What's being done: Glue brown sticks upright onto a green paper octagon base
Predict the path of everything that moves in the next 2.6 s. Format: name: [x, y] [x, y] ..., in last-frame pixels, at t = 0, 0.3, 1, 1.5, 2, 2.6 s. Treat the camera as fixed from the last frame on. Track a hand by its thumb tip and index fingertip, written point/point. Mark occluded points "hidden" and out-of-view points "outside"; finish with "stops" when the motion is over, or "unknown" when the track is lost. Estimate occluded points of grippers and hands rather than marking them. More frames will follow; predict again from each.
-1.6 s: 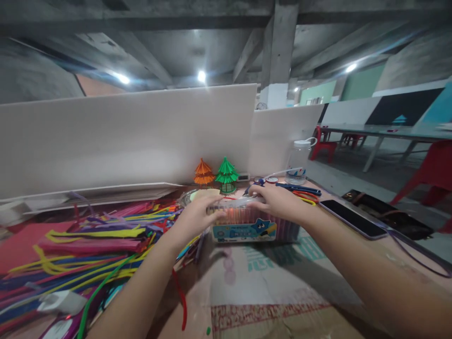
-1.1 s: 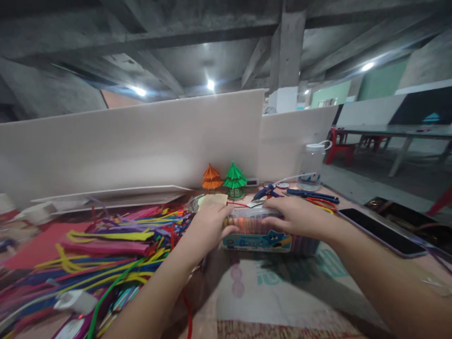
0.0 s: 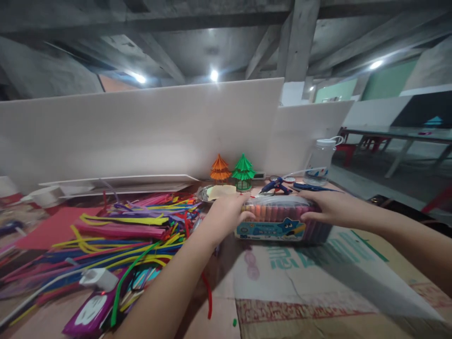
left hand: [254, 217]/[254, 198] [256, 216]/[248, 213] [252, 206]/[246, 204] [250, 203]/[244, 200] [248, 206]/[249, 191] [242, 205]/[251, 197]
right hand: [300, 215]/[292, 201] [302, 218]/[293, 200] [312, 207]/[312, 203] [318, 209]/[326, 202] [318, 209]/[312, 194] [316, 204]/[309, 193]

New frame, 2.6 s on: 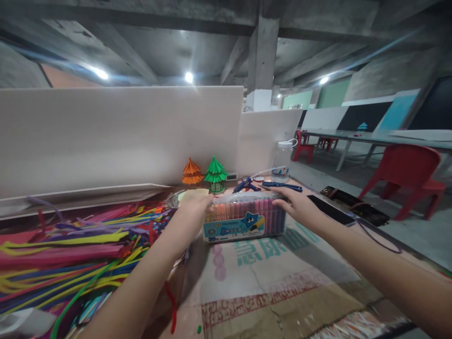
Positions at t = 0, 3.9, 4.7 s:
clear plastic marker case: [244, 218] [84, 229] [84, 229]
red paper strip: [220, 197] [220, 197] [230, 213]
left hand: [209, 208]/[217, 199] [197, 213]/[202, 196] [218, 184]/[215, 179]
right hand: [273, 199]/[268, 190] [238, 226]/[235, 232] [236, 230]/[234, 233]

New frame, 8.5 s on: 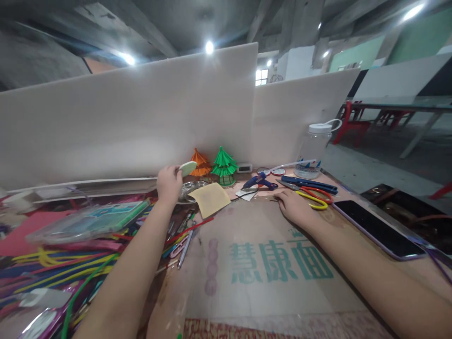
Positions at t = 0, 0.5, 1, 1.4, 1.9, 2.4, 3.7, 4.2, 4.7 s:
pale yellow paper sheet: [210, 199] [216, 197] [209, 193] [193, 193] [188, 194] [188, 194] [188, 194] [188, 194] hidden
green paper octagon: [188, 169] [243, 238] [243, 238] [243, 238] [245, 239] [240, 246] [219, 252] stops
single brown stick: hidden hidden hidden hidden hidden [282, 207] [217, 177] [203, 178] [200, 179]
left hand: [182, 170]/[181, 167] [224, 217]/[223, 209] [200, 201]/[205, 193] [181, 195]/[180, 189] [250, 259]/[249, 235] [237, 266]/[248, 249] [228, 184]/[230, 190] [204, 170]/[208, 176] [194, 172]/[200, 174]
right hand: [280, 200]/[272, 196] [280, 199]/[273, 197] [279, 199]/[273, 196] [279, 200]/[273, 196] [284, 190]/[283, 184] [283, 207]/[288, 208] [256, 237]/[243, 225] [281, 214]/[270, 213] unknown

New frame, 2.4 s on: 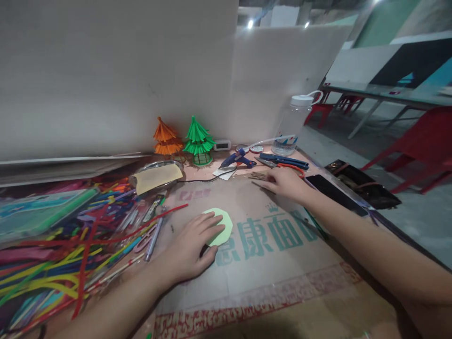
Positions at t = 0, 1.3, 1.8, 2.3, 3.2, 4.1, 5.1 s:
green paper octagon: [218, 227] [188, 246] stops
blue hot glue gun: [237, 159] [237, 159] [237, 159] hidden hidden hidden [260, 134]
single brown stick: [260, 185] [186, 152] [164, 154] [159, 156] [156, 156] [163, 151] [175, 147]
left hand: [215, 248]/[226, 229] [200, 161]/[203, 169] [165, 142]/[171, 151] [152, 146]/[158, 147] [152, 137]/[158, 143] [169, 146]/[183, 150] [172, 155]/[179, 152]
right hand: [261, 184]/[266, 184] [236, 222]/[221, 212] [266, 194]/[253, 194] unknown

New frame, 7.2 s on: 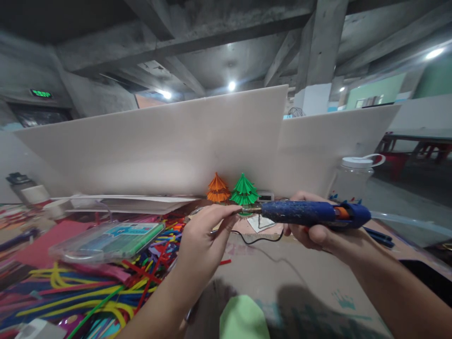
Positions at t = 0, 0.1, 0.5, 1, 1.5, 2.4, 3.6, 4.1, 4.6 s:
green paper octagon: [244, 320] [244, 320] [244, 320] [244, 320] [244, 320] [244, 320] [261, 333] [286, 331] [288, 338]
blue hot glue gun: [314, 214] [315, 213] [314, 201] [274, 210] [274, 213] stops
single brown stick: [238, 211] [238, 211] [224, 203] [224, 204] [225, 205] [245, 229] [300, 287] [305, 268] [303, 274]
left hand: [234, 216]/[242, 212] [234, 216]/[242, 212] [225, 211]/[230, 203] [224, 212]/[229, 202] [227, 214]/[231, 203] [253, 233]/[253, 230] outside/[255, 308] outside/[276, 305] outside/[276, 310]
right hand: [310, 236]/[291, 223] [312, 234]/[291, 223] [300, 222]/[290, 213] [272, 218]/[277, 221] [275, 223]/[282, 223] [284, 235]/[291, 232] [302, 286]/[297, 285] [304, 259]/[305, 264] [303, 261]/[304, 267]

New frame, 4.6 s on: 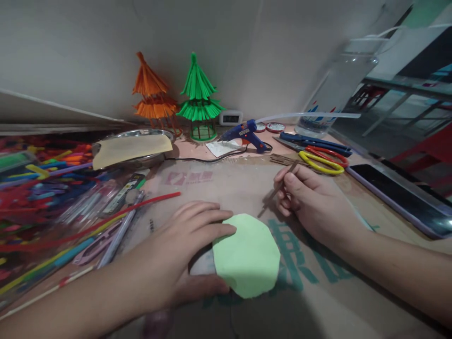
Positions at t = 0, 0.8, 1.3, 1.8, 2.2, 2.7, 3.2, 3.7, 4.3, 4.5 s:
green paper octagon: [246, 255] [239, 232] [238, 232] [237, 231] [237, 231] [237, 232] [237, 233] [237, 233] [240, 232] [242, 231]
single brown stick: [277, 189] [280, 229] [269, 248] [268, 250] [266, 252] [265, 251] [264, 252] [262, 255] [269, 277] [271, 279]
left hand: [225, 288]/[235, 233] [234, 274]/[238, 238] [236, 276]/[238, 237] [237, 276]/[239, 238] [236, 277]/[241, 238] [237, 277]/[242, 238] [237, 277]/[242, 239] [238, 278]/[242, 242] [236, 276]/[239, 239] [235, 275]/[239, 238]
right hand: [281, 174]/[278, 182] [270, 222]/[274, 225] [258, 252]/[264, 257] [252, 254]/[262, 255] [249, 258]/[259, 259] [248, 259]/[257, 258] [247, 257]/[256, 260] [245, 263]/[257, 269] [274, 288]/[257, 226] [291, 278]/[271, 253]

